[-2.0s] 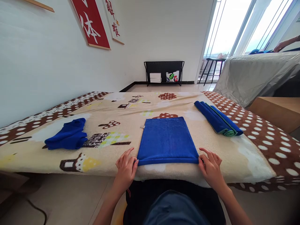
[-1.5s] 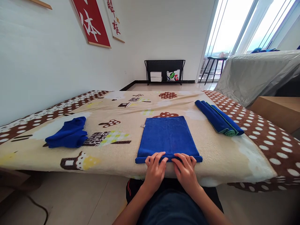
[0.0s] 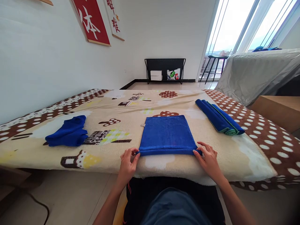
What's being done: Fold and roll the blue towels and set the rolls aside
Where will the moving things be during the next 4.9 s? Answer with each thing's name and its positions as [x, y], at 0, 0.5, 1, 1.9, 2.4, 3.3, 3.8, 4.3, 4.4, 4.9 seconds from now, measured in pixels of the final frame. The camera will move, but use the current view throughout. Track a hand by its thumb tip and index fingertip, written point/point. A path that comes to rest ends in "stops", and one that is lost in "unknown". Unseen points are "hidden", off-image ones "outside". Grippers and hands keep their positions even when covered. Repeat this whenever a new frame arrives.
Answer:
left hand: [139, 154]/[138, 152] [150, 158]/[155, 153] [152, 160]/[156, 152] [145, 156]/[148, 149] [161, 154]/[163, 148] [146, 149]/[147, 144] [164, 147]/[166, 141] [157, 147]/[158, 141] [165, 147]/[167, 141] [154, 143]/[154, 138]
right hand: [195, 152]/[195, 152] [189, 156]/[185, 154] [188, 158]/[184, 151] [189, 154]/[188, 147] [178, 153]/[176, 147] [189, 147]/[187, 144] [172, 147]/[170, 142] [179, 146]/[178, 142] [172, 146]/[170, 142] [184, 141]/[185, 138]

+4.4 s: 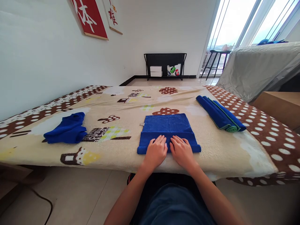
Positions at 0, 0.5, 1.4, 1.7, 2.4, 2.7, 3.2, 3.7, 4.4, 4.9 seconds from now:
left hand: [165, 144]/[167, 138] [154, 140]/[154, 135] [167, 139]/[167, 132] [151, 136]/[151, 132] [153, 134]/[152, 128] [156, 134]/[155, 129] [155, 132]/[154, 126] [168, 134]/[169, 127] [144, 151]/[149, 145] [140, 150]/[145, 146]
right hand: [172, 143]/[170, 139] [184, 138]/[185, 135] [171, 138]/[169, 132] [181, 135]/[181, 130] [182, 133]/[182, 128] [180, 133]/[181, 129] [181, 131]/[182, 126] [171, 132]/[169, 126] [194, 146]/[190, 140] [197, 150]/[193, 145]

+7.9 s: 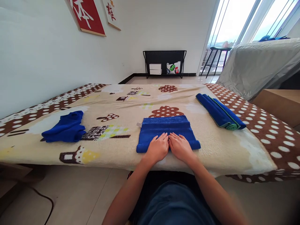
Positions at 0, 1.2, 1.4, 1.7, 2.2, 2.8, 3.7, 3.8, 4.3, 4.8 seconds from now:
blue towel: [167, 134] [166, 134] [167, 134] [167, 133] [167, 139] stops
left hand: [167, 141]/[170, 136] [141, 158]/[149, 150] [140, 155]/[147, 147] [140, 150]/[142, 144] [137, 156]/[140, 152] [150, 154]/[156, 147] [170, 149]/[171, 142] [167, 146]/[167, 139] [162, 144]/[162, 139] [152, 141]/[152, 135]
right hand: [171, 140]/[168, 136] [195, 153]/[189, 144] [196, 151]/[192, 143] [196, 148]/[194, 141] [200, 155]/[198, 151] [189, 155]/[181, 147] [173, 149]/[169, 144] [174, 146]/[171, 141] [178, 142]/[176, 138] [185, 136]/[183, 132]

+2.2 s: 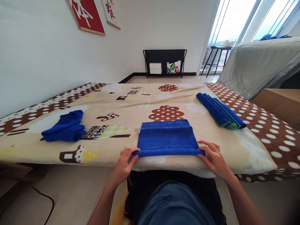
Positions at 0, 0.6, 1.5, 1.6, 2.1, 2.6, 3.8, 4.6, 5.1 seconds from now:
left hand: [137, 155]/[140, 151] [150, 153]/[156, 147] [170, 149]/[171, 142] [167, 146]/[167, 139] [161, 143]/[162, 138] [152, 140]/[152, 134] [164, 138]/[166, 131] [140, 128]/[141, 126] [145, 126]/[145, 126]
right hand: [200, 154]/[198, 151] [188, 154]/[181, 147] [173, 149]/[168, 143] [174, 146]/[171, 141] [178, 141]/[176, 137] [185, 136]/[183, 132] [170, 138]/[166, 131] [190, 124]/[189, 123] [186, 122]/[186, 122]

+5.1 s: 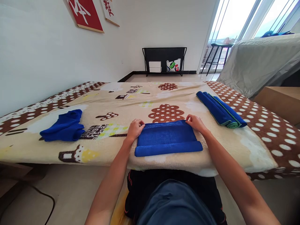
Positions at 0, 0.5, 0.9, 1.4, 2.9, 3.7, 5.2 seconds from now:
left hand: [144, 125]/[144, 125] [143, 120]/[144, 120] [162, 136]/[168, 129] [145, 130]/[146, 124] [135, 150]/[138, 146] [160, 155]/[167, 143] [136, 154]/[139, 147]
right hand: [186, 121]/[186, 121] [188, 117]/[187, 116] [168, 132]/[165, 126] [186, 128]/[184, 121] [197, 145]/[194, 143] [176, 154]/[167, 144] [198, 149]/[193, 141]

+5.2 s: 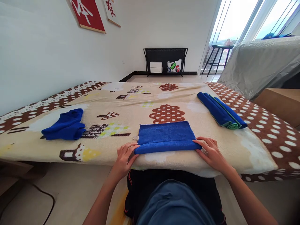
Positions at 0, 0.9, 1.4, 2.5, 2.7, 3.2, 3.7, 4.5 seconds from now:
left hand: [137, 154]/[140, 146] [159, 149]/[166, 142] [158, 149]/[157, 141] [162, 139]/[161, 133] [155, 137]/[152, 131] [152, 138]/[151, 132] [138, 152]/[141, 143] [158, 150]/[166, 139]
right hand: [198, 150]/[193, 141] [180, 146]/[172, 140] [181, 147]/[179, 139] [174, 137]/[173, 133] [180, 134]/[179, 130] [186, 132]/[183, 128] [196, 146]/[192, 137] [175, 148]/[167, 139]

